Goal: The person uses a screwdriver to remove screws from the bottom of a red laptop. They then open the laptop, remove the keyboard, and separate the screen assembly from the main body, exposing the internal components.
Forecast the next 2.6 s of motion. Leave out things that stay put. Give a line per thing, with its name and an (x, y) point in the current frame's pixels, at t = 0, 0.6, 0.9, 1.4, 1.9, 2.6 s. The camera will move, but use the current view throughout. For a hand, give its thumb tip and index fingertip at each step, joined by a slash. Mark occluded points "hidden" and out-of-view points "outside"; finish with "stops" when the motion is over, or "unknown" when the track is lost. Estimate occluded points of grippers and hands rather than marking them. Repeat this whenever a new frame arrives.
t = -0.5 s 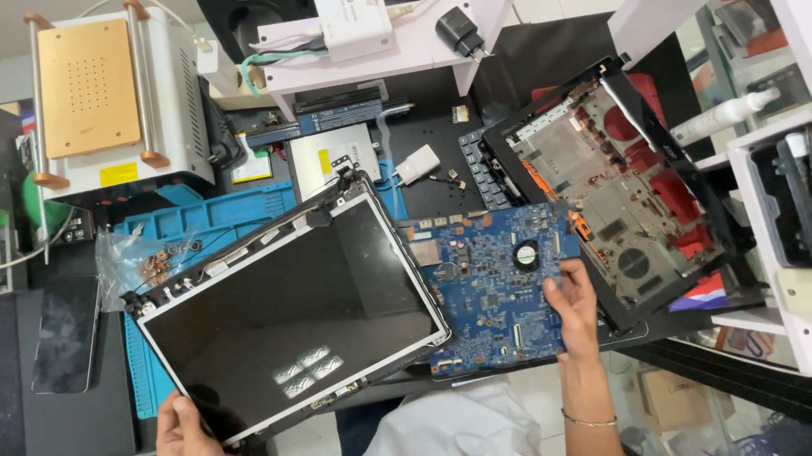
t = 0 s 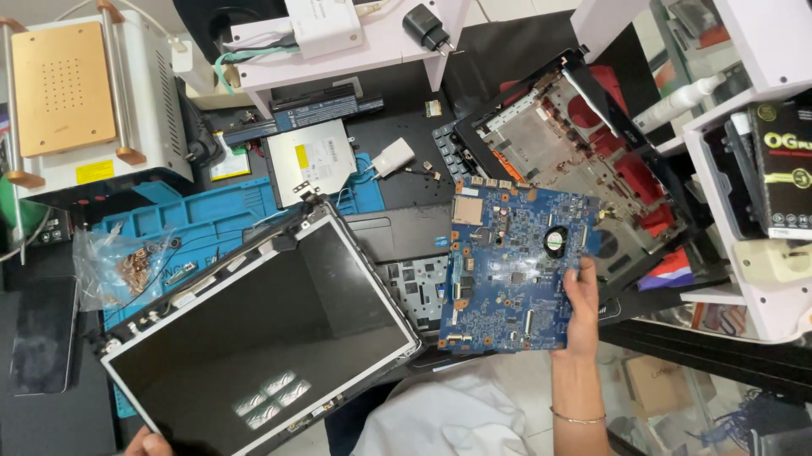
laptop screen assembly: (260, 339) (362, 264) (457, 183) (534, 164) (500, 127) (483, 136)
blue laptop motherboard: (518, 266) (511, 306) (522, 290) (524, 270) (555, 215) (559, 185)
left hand: (167, 417)/(169, 406) (259, 297)/(262, 289) (353, 212)/(354, 206) (445, 140)/(446, 141) (420, 120)/(431, 128) (414, 143)/(417, 137)
right hand: (571, 272)/(571, 257) (580, 295)/(576, 279) (593, 287)/(593, 274) (588, 270)/(590, 260) (602, 228)/(604, 223) (599, 206)/(600, 201)

